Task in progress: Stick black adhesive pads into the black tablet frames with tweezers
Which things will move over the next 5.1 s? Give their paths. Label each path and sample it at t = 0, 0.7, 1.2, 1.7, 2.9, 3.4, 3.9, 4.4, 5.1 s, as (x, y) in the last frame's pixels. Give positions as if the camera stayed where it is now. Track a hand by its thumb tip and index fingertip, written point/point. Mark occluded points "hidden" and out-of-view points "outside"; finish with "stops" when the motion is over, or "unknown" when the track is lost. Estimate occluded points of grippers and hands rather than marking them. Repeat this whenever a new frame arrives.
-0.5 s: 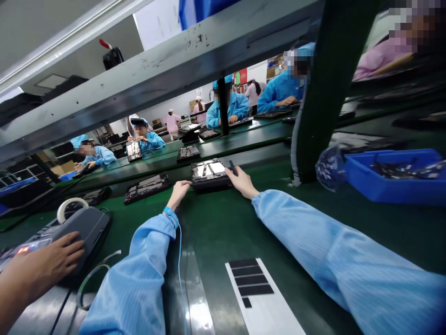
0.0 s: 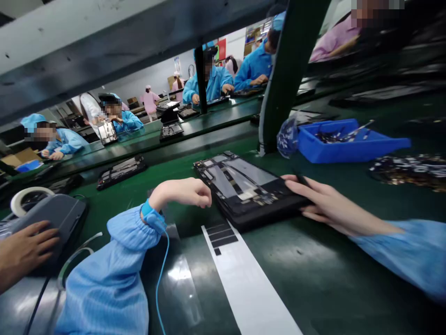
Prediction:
black tweezers: (302, 181) (249, 238) (238, 235) (289, 197) (285, 208) (284, 183) (169, 205) (163, 215) (180, 177)
black tablet frame: (247, 189) (288, 233) stops
left hand: (204, 204)/(210, 211) (216, 248)/(215, 242) (215, 248)/(217, 243) (236, 235)/(231, 235) (240, 238)/(255, 223) (252, 246)/(260, 237) (160, 221)/(156, 215) unknown
right hand: (281, 182)/(280, 183) (226, 248)/(230, 249) (222, 247)/(225, 249) (263, 197)/(281, 209) (260, 210)/(272, 224) (256, 188)/(264, 196) (162, 212)/(166, 217) (154, 219)/(156, 226) (166, 186)/(176, 190)

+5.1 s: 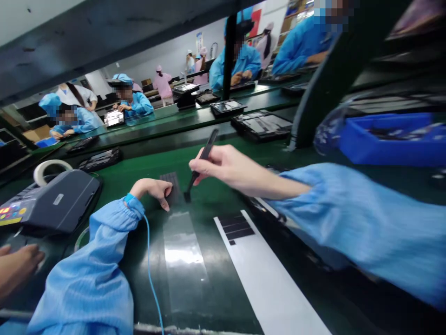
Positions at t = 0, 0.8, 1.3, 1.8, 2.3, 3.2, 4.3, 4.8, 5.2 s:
black tweezers: (202, 161) (265, 184) (267, 183) (270, 182) (272, 182) (326, 178) (284, 159) (245, 139) (275, 152)
black tablet frame: (296, 219) (296, 219) (296, 219) (296, 219) (296, 219) (330, 232) (244, 160) (146, 152) (144, 150)
black tablet frame: (261, 125) (261, 125) (261, 125) (261, 125) (261, 125) (261, 125) (261, 125) (261, 125) (205, 133)
left hand: (170, 210)/(167, 198) (252, 233)/(263, 222) (252, 233)/(274, 225) (250, 233)/(270, 220) (258, 246)/(279, 229) (278, 220)/(238, 216) (208, 143)/(203, 145) (148, 148)/(146, 149) (191, 148)/(188, 147)
right hand: (187, 169)/(196, 175) (254, 186)/(264, 195) (257, 184)/(263, 193) (259, 181)/(266, 192) (261, 179)/(269, 190) (308, 162)/(328, 183) (272, 145)/(282, 159) (240, 146)/(238, 148) unknown

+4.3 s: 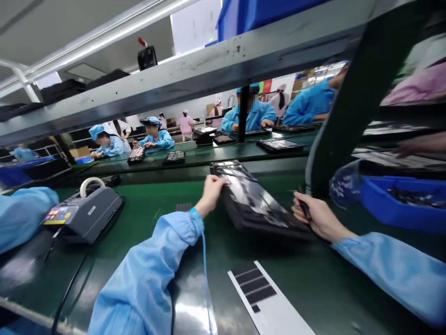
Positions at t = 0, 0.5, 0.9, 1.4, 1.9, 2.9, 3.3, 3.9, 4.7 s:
black tweezers: (304, 206) (263, 179) (295, 197) (387, 248) (395, 265) (268, 271) (332, 254) (330, 261) (222, 203)
black tablet frame: (254, 200) (169, 178) (146, 178) stops
black tablet frame: (226, 167) (226, 167) (222, 171) (294, 227) (323, 278) stops
left hand: (226, 179)/(221, 179) (170, 175)/(167, 175) (208, 179)/(206, 179) (255, 248)/(243, 247) (236, 273)/(233, 262) (236, 277)/(234, 265) (269, 272)/(275, 264) (263, 272)/(289, 267) (214, 234)/(214, 239)
right hand: (289, 190)/(301, 205) (258, 185)/(256, 186) unknown

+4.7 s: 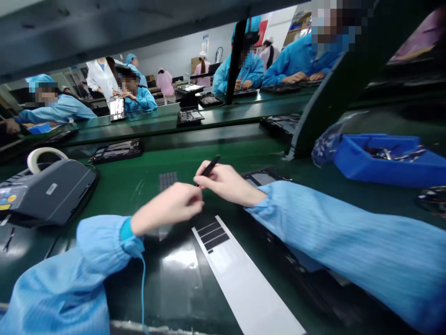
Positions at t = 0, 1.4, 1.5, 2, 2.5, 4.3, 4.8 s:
black tweezers: (208, 170) (265, 188) (261, 190) (251, 185) (250, 187) hidden (280, 172)
black tablet frame: (293, 223) (293, 223) (293, 223) (293, 223) (293, 223) (298, 230) (255, 180)
left hand: (198, 203)/(198, 208) (202, 188)/(198, 190) (228, 204)/(226, 205) (238, 229)/(251, 227) (237, 230)/(260, 226) (260, 207)/(234, 218) (233, 149)/(221, 154)
right hand: (194, 178)/(199, 182) (250, 187)/(260, 194) (250, 194)/(259, 201) (242, 189)/(248, 195) (241, 189)/(247, 194) unknown

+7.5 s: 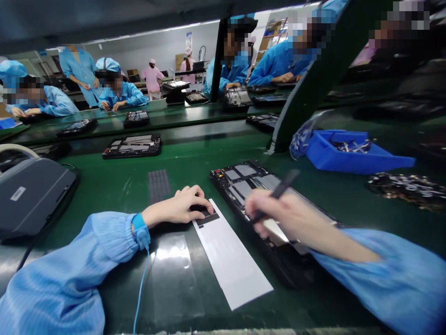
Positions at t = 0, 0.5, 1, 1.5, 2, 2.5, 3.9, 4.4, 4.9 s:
black tweezers: (275, 195) (222, 210) (276, 190) (271, 193) (299, 171) (171, 178) (167, 180) (171, 179) (245, 171)
left hand: (204, 216)/(212, 215) (206, 221)/(211, 216) (225, 210)/(232, 205) (227, 218)/(239, 209) (233, 224)/(240, 221) (158, 193)/(158, 191) (161, 193)/(164, 193) (163, 194)/(167, 193) (196, 178)/(196, 181)
right hand: (255, 195)/(254, 214) (208, 219)/(209, 225) (251, 188)/(262, 199) (250, 193)/(259, 207) (253, 173)/(261, 183) (162, 183)/(165, 186) (159, 184)/(161, 186) (162, 184)/(165, 185) (231, 173)/(241, 179)

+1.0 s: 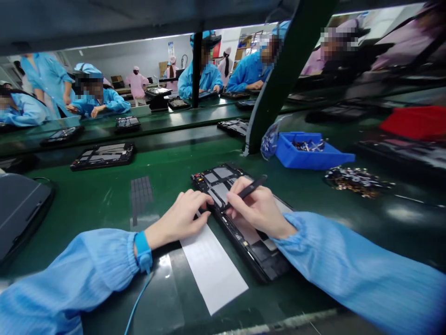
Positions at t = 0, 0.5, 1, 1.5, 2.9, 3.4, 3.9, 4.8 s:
black tweezers: (246, 192) (242, 195) (260, 174) (152, 186) (150, 188) (153, 187) (220, 175) (215, 180)
left hand: (205, 214)/(212, 208) (208, 222)/(218, 211) (214, 226)/(220, 223) (142, 202)/(141, 200) (144, 202)/(148, 201) (147, 202)/(151, 201) (177, 184)/(178, 187) (203, 218)/(218, 211)
right hand: (225, 191)/(236, 201) (224, 196)/(233, 209) (223, 178)/(231, 186) (144, 192)/(147, 194) (141, 193)/(143, 195) (145, 192)/(147, 194) (207, 177)/(217, 183) (207, 181)/(214, 188)

